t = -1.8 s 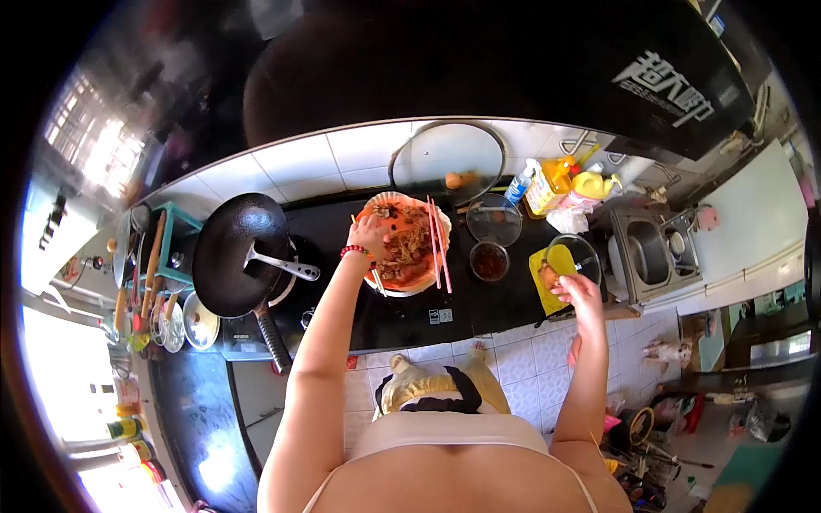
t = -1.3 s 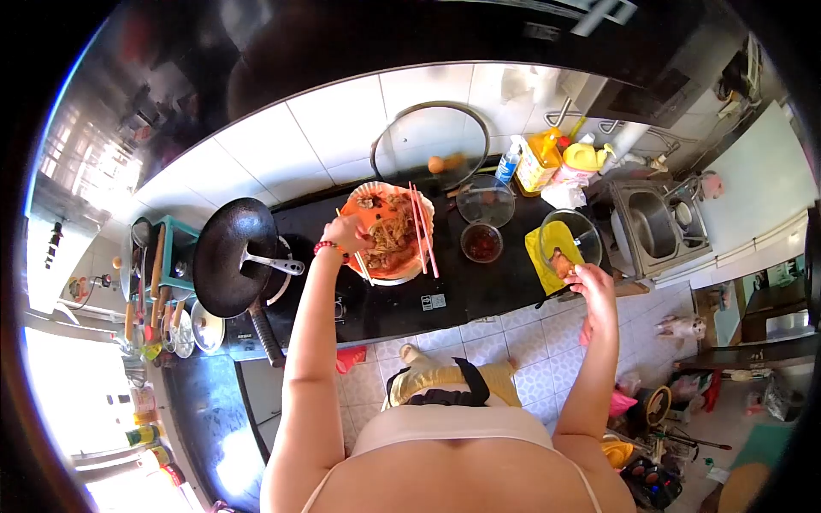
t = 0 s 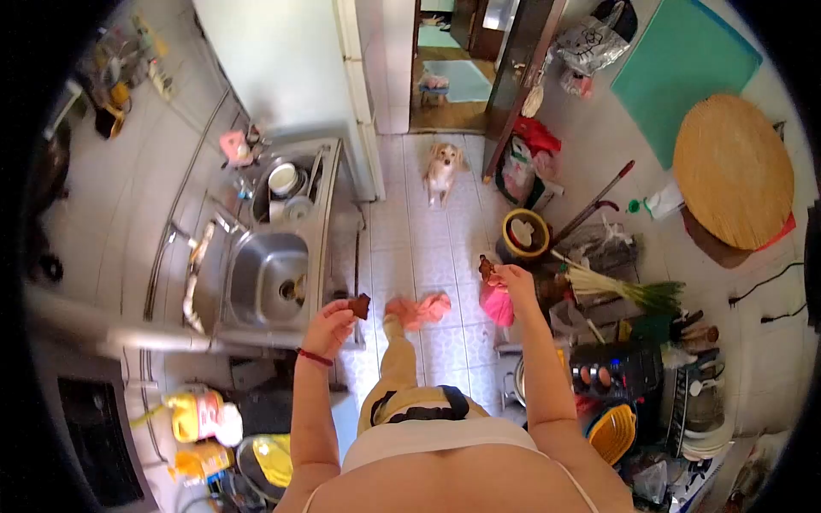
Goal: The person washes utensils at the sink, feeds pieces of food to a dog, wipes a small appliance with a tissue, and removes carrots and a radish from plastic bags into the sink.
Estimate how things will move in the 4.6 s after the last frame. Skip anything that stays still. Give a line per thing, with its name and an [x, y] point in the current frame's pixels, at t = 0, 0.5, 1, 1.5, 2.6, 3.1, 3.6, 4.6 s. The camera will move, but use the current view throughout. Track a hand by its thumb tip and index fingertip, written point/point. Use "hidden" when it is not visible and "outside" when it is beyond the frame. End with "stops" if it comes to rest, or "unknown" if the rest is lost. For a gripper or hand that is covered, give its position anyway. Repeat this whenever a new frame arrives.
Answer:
slim brown piece of meat: [486, 267] [470, 171] [458, 154] [451, 151] [449, 149] [445, 148] [443, 150] hidden
flat reddish-brown piece of meat: [359, 305] [374, 162] [403, 128] [398, 123] [402, 122] [404, 121] [403, 119] [339, 391]
left hand: [346, 312]/[347, 303] [364, 163]/[363, 160] [398, 128]/[398, 128] [397, 121]/[396, 124] [399, 119]/[400, 123] [402, 117]/[402, 123] [401, 116]/[401, 120] [349, 406]/[344, 407]
right hand: [499, 267]/[494, 272] [474, 162]/[470, 167] [459, 145]/[458, 150] [453, 142]/[450, 146] [450, 139]/[448, 142] [449, 140]/[447, 144] [439, 177]/[440, 179] [325, 341]/[329, 350]

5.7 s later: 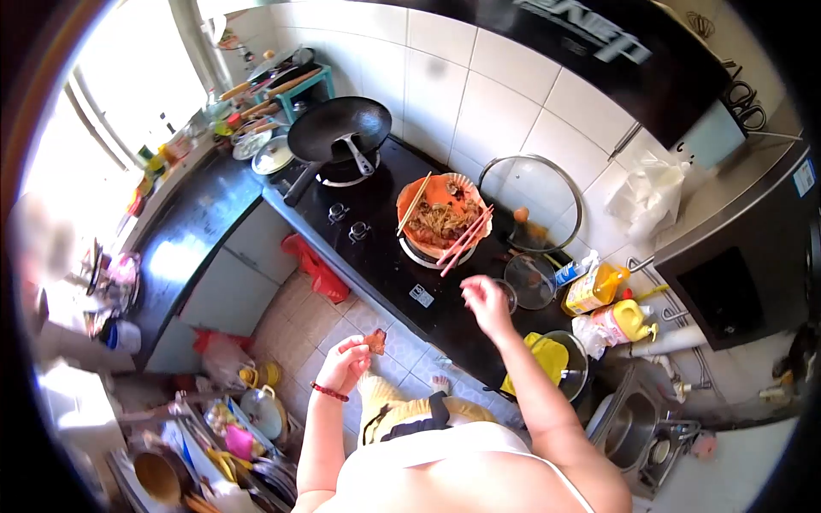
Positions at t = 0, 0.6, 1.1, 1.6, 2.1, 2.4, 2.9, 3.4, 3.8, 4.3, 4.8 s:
flat reddish-brown piece of meat: [376, 341] [315, 226] [321, 215] [354, 228] [429, 304] [516, 436] outside outside outside outside outside
dark brown chunk of meat: hidden hidden [448, 204] [522, 256] [559, 446] outside outside outside outside outside outside
left hand: [365, 347]/[364, 339] [304, 226]/[306, 224] [310, 213]/[313, 210] [342, 224]/[347, 222] [416, 293]/[422, 291] [506, 426]/[510, 423] outside outside outside outside outside
right hand: [470, 289]/[467, 285] [454, 227]/[458, 225] [452, 205]/[463, 200] [530, 267]/[538, 262] [564, 456]/[565, 453] outside outside outside outside outside outside

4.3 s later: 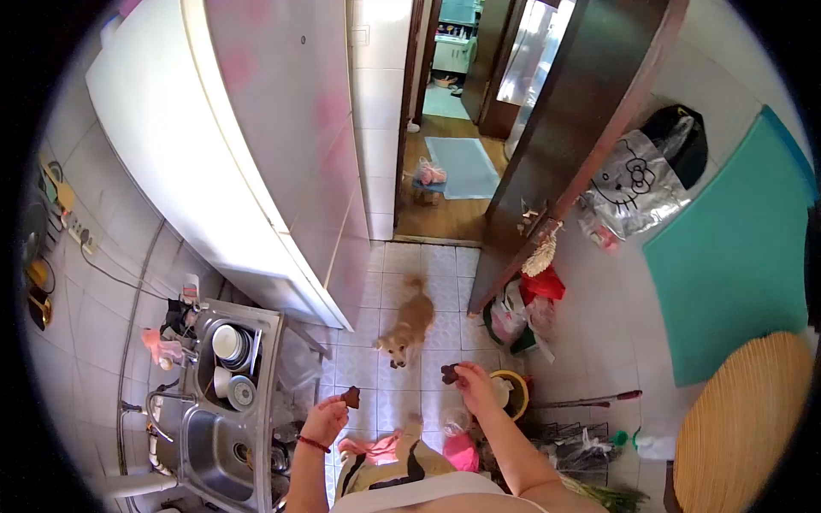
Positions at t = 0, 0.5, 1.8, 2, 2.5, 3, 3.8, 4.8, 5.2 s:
flat reddish-brown piece of meat: [351, 398] [343, 372] [352, 352] [352, 351] [345, 350] [376, 400] [388, 400] [417, 352] [417, 345]
dark brown chunk of meat: [450, 373] [427, 365] hidden hidden hidden hidden hidden hidden hidden
left hand: [338, 407]/[339, 401] [331, 374]/[331, 369] [336, 358]/[339, 350] [337, 357]/[340, 349] [329, 354]/[332, 347] [362, 397]/[364, 395] [365, 402]/[366, 399] [360, 426]/[363, 426] [362, 423]/[365, 423]
right hand: [458, 372]/[459, 369] [433, 354]/[434, 353] [467, 415]/[464, 418] [451, 409]/[448, 411] [450, 411]/[446, 412] [409, 402]/[408, 403] [396, 395]/[398, 392] [418, 351]/[419, 351] [424, 380]/[427, 380]

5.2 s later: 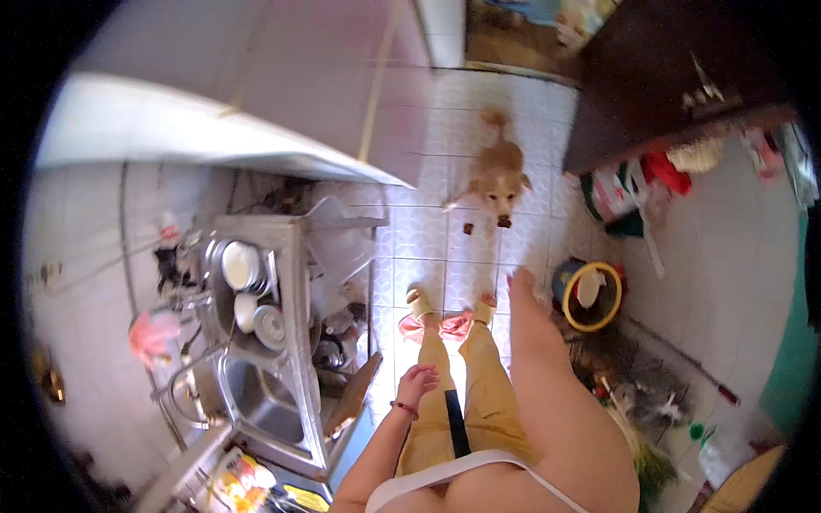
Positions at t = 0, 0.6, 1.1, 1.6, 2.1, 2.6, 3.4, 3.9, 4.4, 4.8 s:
chrome faucet handle: hidden [171, 352] [184, 323] [170, 330] [186, 320] [199, 311] [182, 349] [170, 385] hidden hidden
left hand: [428, 371]/[432, 367] [266, 385]/[266, 376] [187, 313]/[198, 311] [198, 340]/[196, 335] [198, 334]/[197, 328] [186, 297]/[187, 294] [156, 434]/[145, 418] [252, 429]/[235, 414] [271, 463]/[259, 458] outside
right hand: [511, 274]/[514, 274] [340, 363]/[342, 360] [210, 348]/[212, 344] [208, 330]/[209, 327] [204, 338]/[206, 335] [198, 339]/[206, 334] [133, 441]/[127, 437] [227, 398]/[220, 402] [268, 387]/[256, 383] outside

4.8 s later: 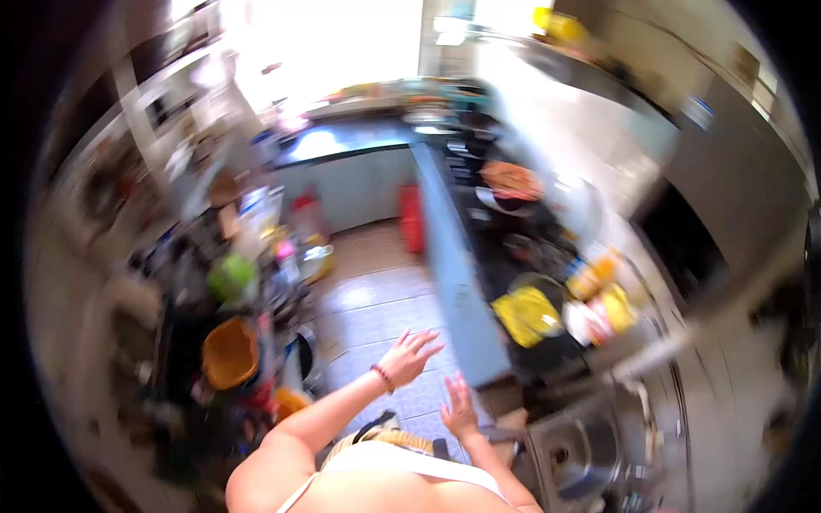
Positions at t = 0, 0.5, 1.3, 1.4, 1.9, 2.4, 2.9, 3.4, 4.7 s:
white tissue: hidden [248, 238] [248, 238] [247, 236] [224, 204] [256, 310] [287, 381] [301, 373] [270, 370]
left hand: [422, 365]/[442, 349] [280, 295]/[275, 278] [334, 328]/[323, 323] [337, 336]/[327, 331] [300, 304]/[287, 301] [244, 338]/[233, 311] [244, 317]/[209, 328] [236, 309]/[212, 294] [267, 363]/[258, 353]
right hand: [446, 407]/[449, 381] [326, 310]/[311, 283] [256, 244]/[262, 245] [253, 237]/[256, 241] [233, 199]/[229, 201] [296, 306]/[276, 303] [281, 354]/[272, 375] [270, 325]/[256, 349] [232, 305]/[198, 310]

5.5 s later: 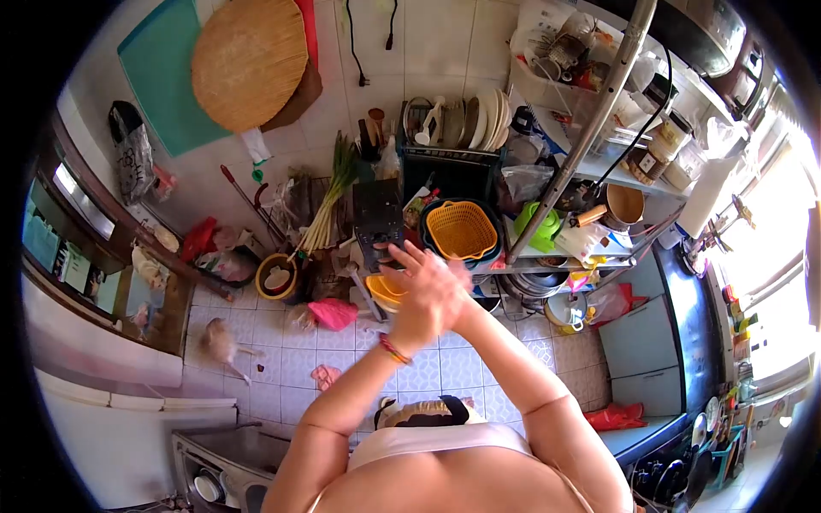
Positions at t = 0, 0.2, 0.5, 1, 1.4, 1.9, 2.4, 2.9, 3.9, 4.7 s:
white tissue: [464, 319] [477, 330] [422, 291] [376, 294] [384, 316] [366, 196] [382, 202] [388, 204] [371, 208] [366, 202]
left hand: [451, 301]/[454, 280] [464, 358]/[480, 334] [395, 284]/[374, 250] [358, 282]/[363, 279] [383, 344]/[382, 323] [341, 229]/[338, 213] [332, 221]/[335, 208] [337, 204]/[343, 193] [364, 194]/[368, 188] [366, 192]/[370, 186]
right hand: [416, 287]/[395, 266] [429, 251]/[413, 241] [438, 278]/[409, 273] [396, 306]/[398, 306] [392, 310]/[384, 306] [367, 212]/[358, 198] [383, 218]/[375, 205] [383, 221]/[382, 205] [373, 227]/[372, 211] [371, 214]/[371, 200]

